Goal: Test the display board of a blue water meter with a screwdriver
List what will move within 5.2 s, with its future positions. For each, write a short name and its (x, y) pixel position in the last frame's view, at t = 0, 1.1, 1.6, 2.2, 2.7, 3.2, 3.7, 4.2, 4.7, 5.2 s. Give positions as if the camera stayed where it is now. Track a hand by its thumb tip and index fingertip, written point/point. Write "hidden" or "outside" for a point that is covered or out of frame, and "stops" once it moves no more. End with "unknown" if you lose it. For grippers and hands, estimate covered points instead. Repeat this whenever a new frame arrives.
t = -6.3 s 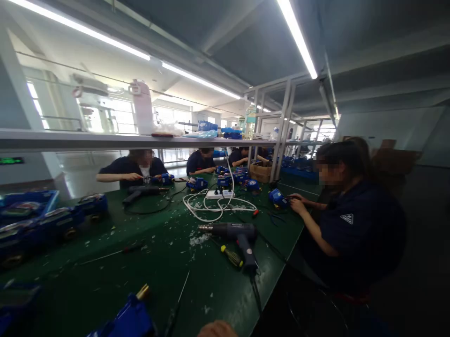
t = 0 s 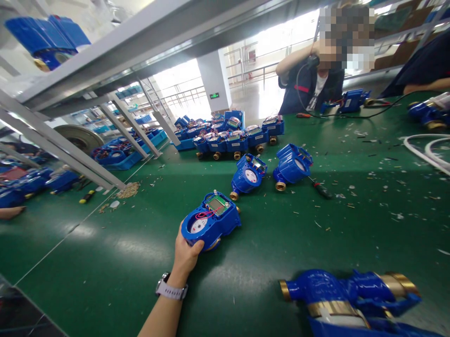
blue water meter with display board: (210, 222) (221, 232) (222, 233) (239, 274) (250, 301) (250, 303) (255, 299) (247, 296) (245, 301) (243, 298)
left hand: (203, 239)/(193, 216) (212, 248)/(206, 219) (214, 251)/(207, 218) (229, 296)/(219, 247) (237, 323)/(223, 269) (238, 321)/(222, 266) (247, 322)/(227, 264) (242, 319)/(223, 263) (236, 326)/(220, 264) (234, 323)/(217, 263)

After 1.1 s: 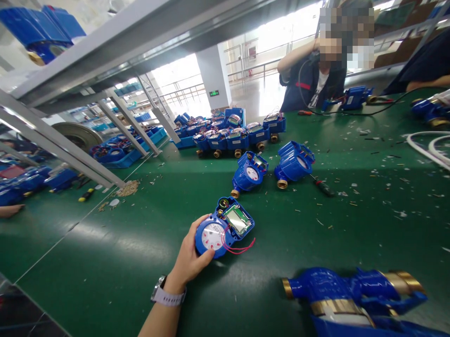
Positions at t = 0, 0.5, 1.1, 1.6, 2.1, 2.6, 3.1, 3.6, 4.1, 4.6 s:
blue water meter with display board: (223, 230) (223, 231) (242, 273) (253, 300) (254, 302) (259, 298) (251, 295) (248, 300) (246, 297) (246, 296)
left hand: (213, 246)/(207, 217) (216, 249)/(208, 216) (231, 294)/(220, 246) (240, 322)/(224, 267) (241, 320)/(224, 265) (250, 321)/(229, 263) (244, 317)/(225, 261) (239, 324)/(221, 263) stops

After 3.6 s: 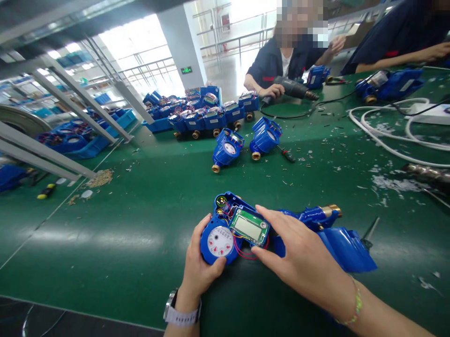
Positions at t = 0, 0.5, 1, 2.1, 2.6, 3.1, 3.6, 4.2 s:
blue water meter with display board: (227, 229) (226, 229) (226, 229) (226, 230) (224, 227) (214, 221) (214, 204) (265, 204)
blue water meter with display board: (328, 242) (328, 242) (328, 242) (328, 242) (328, 242) (328, 242) (328, 242) (343, 250)
left hand: (223, 253)/(207, 219) (221, 252)/(204, 219) (222, 252)/(206, 219) (218, 249)/(204, 219) (214, 244)/(201, 219) (206, 239)/(187, 217) (218, 217)/(188, 202) (338, 270)/(316, 229)
right hand: (259, 241)/(255, 208) (253, 244)/(249, 212) (248, 241)/(242, 212) (250, 238)/(247, 205) (246, 227)/(245, 197) (313, 278)/(297, 249) unknown

